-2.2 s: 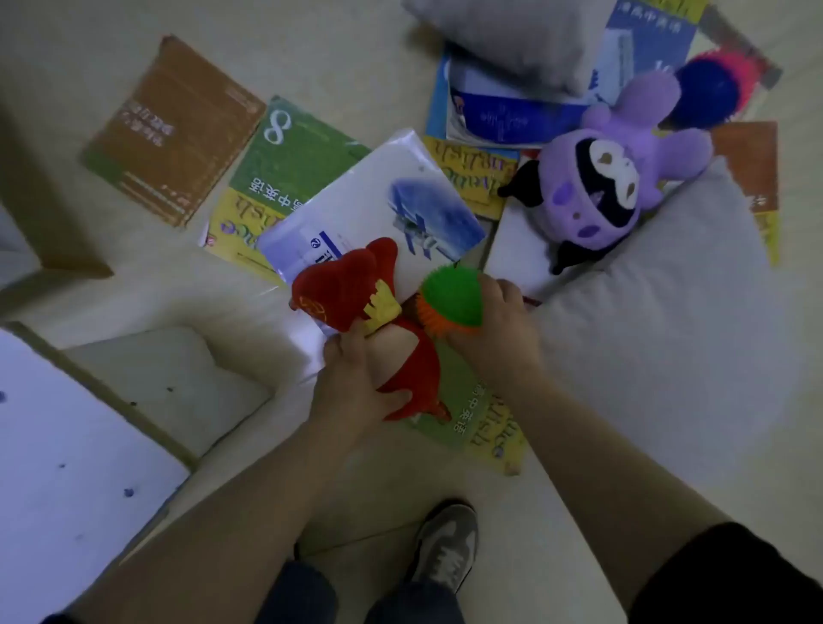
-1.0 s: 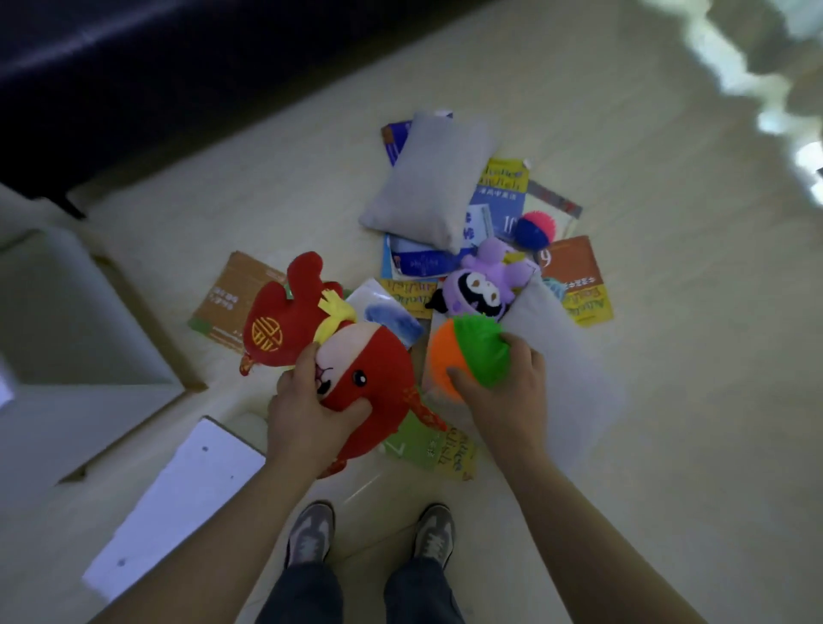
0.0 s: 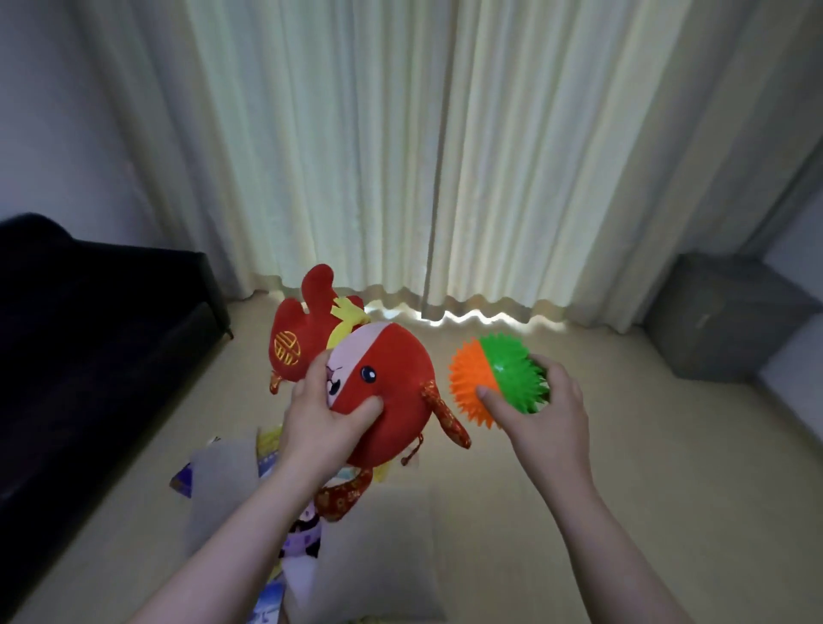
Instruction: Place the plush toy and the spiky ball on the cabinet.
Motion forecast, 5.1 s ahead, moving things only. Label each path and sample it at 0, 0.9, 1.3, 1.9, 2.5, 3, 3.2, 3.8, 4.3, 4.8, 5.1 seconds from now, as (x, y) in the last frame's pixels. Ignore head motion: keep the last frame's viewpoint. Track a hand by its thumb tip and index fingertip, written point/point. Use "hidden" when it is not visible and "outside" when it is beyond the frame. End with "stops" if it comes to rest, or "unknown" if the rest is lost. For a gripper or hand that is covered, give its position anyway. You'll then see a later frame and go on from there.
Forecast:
red plush toy: (360, 373) outside outside outside outside (803, 197) (797, 193) (770, 202) (734, 216) (722, 233) (721, 236)
green and orange spiky ball: (495, 380) outside outside outside outside outside outside outside (780, 239) (751, 252) (745, 257)
left hand: (382, 390)/(335, 343) outside outside/(815, 242) outside outside/(819, 207) (811, 203)/(788, 196) (804, 198)/(782, 191) (779, 205)/(760, 200) (743, 216)/(727, 212) (734, 230)/(714, 227) (734, 233)/(714, 230)
right hand: (480, 390)/(525, 354) outside outside outside outside outside outside outside (776, 235)/(782, 238) (750, 251)/(755, 250) (745, 256)/(747, 253)

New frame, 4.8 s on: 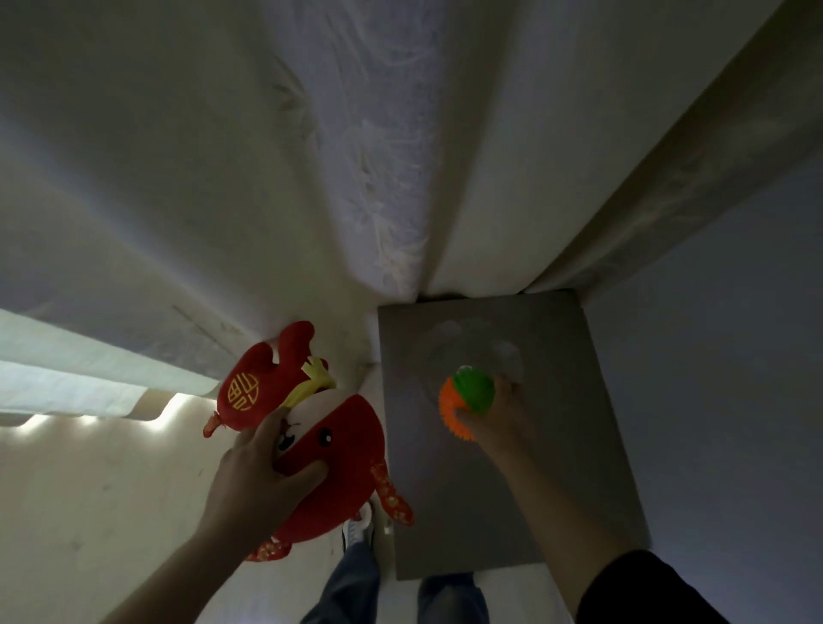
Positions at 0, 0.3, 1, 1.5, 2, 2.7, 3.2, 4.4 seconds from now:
red plush toy: (309, 437) (320, 435) (475, 395) (655, 413) (635, 442) (637, 459) (637, 459) hidden
left hand: (325, 456)/(288, 407) (338, 452)/(300, 404) (504, 437)/(459, 363) (698, 455)/(635, 374) (646, 435)/(626, 385) (620, 471)/(601, 442) (357, 568)/(342, 530) unknown
right hand: (454, 412)/(486, 381) (450, 410)/(477, 370) (601, 460)/(634, 447) (778, 564)/(801, 541) (740, 567)/(755, 542) (711, 507)/(717, 470) (480, 511)/(487, 450) unknown

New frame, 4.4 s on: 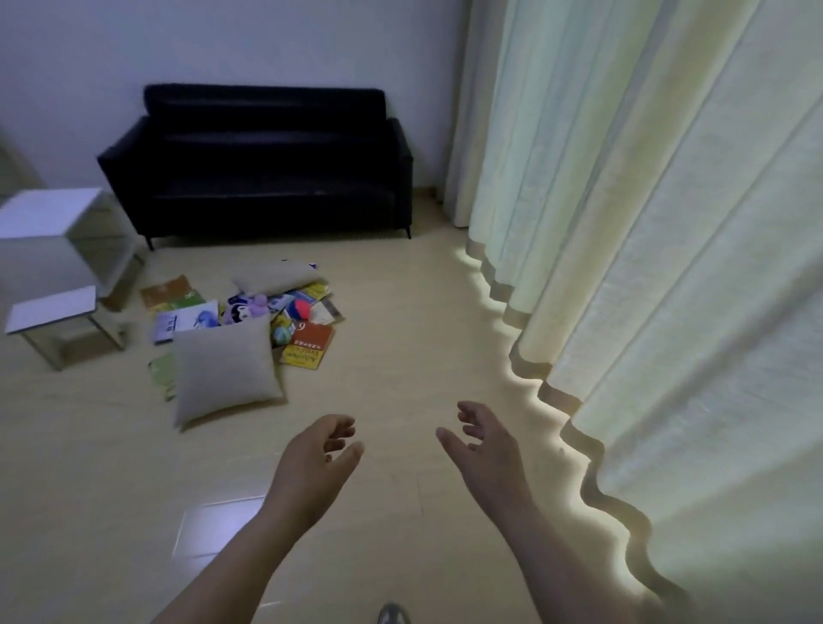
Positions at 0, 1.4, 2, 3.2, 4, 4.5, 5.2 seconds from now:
blue and pink spiky ball: (298, 310) (298, 310) (298, 310) (298, 310) (296, 310) (300, 313) (302, 259)
small teal patterned ball: (282, 333) (282, 333) (282, 333) (282, 333) (283, 331) (285, 337) (278, 272)
left hand: (359, 443)/(356, 419) (261, 232)/(258, 228) (271, 215)/(265, 213) (273, 277)/(265, 278) (288, 321)/(274, 321) (291, 328)/(278, 328) (283, 261)/(270, 260)
right hand: (438, 428)/(455, 402) (315, 225)/(326, 220) (314, 198)/(321, 195) (289, 260)/(293, 256) (292, 306)/(295, 294) (296, 309)/(298, 297) (295, 250)/(301, 241)

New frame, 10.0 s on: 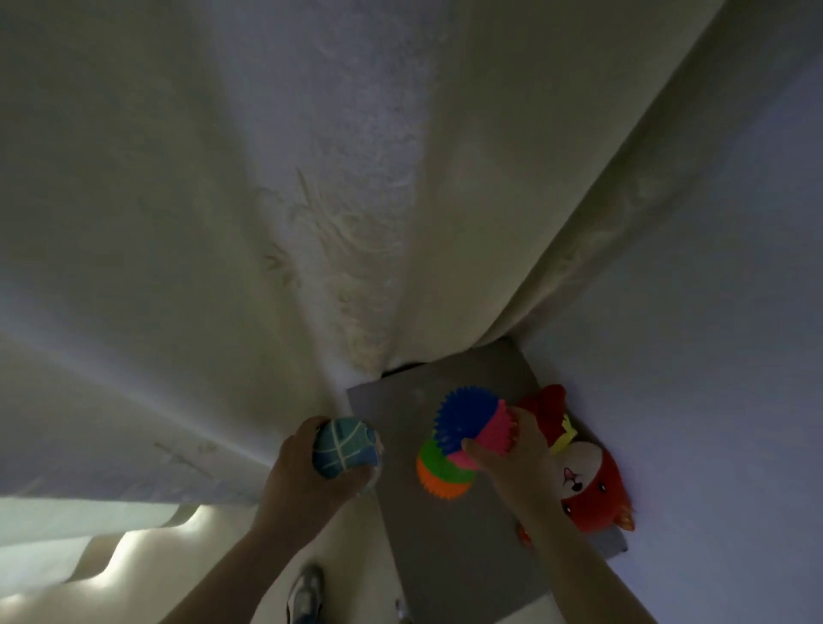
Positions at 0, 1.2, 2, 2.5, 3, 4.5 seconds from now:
blue and pink spiky ball: (475, 427) (462, 405) (466, 405) (466, 405) (466, 405) hidden
small teal patterned ball: (347, 450) (407, 420) (411, 424) (411, 424) hidden hidden
left hand: (371, 469)/(341, 430) (426, 425)/(402, 414) (375, 435)/(381, 423) (320, 447)/(325, 432) outside unknown
right hand: (457, 443)/(499, 406) (459, 425)/(483, 391) (442, 429)/(461, 411) (416, 447)/(430, 422) (377, 575)/(381, 517) unknown

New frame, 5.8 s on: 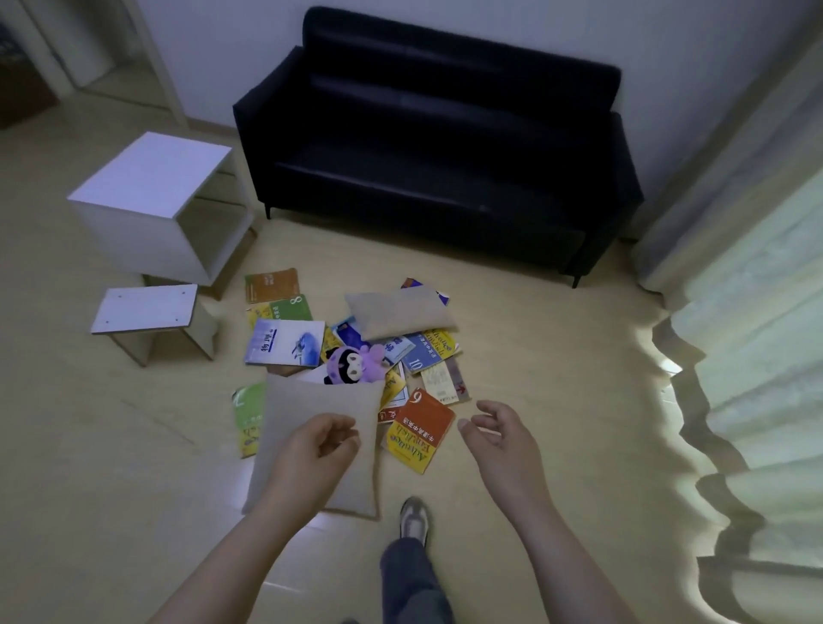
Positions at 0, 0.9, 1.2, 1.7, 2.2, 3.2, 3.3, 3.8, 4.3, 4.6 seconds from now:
purple plush toy: (354, 365) (354, 365) (354, 365) (354, 365) (354, 363) (385, 297) (391, 297) (528, 427) hidden hidden
left hand: (356, 437)/(358, 423) (338, 312)/(337, 307) (334, 331)/(334, 329) (336, 365)/(339, 362) (337, 386)/(335, 380) (324, 317)/(326, 309) (324, 310)/(326, 302) (448, 372)/(456, 356) unknown
right hand: (462, 420)/(474, 403) (403, 308)/(410, 305) (388, 332)/(394, 331) (371, 365)/(381, 361) (369, 373)/(378, 365) (399, 319)/(406, 327) (404, 325)/(413, 331) (548, 505)/(559, 516) unknown

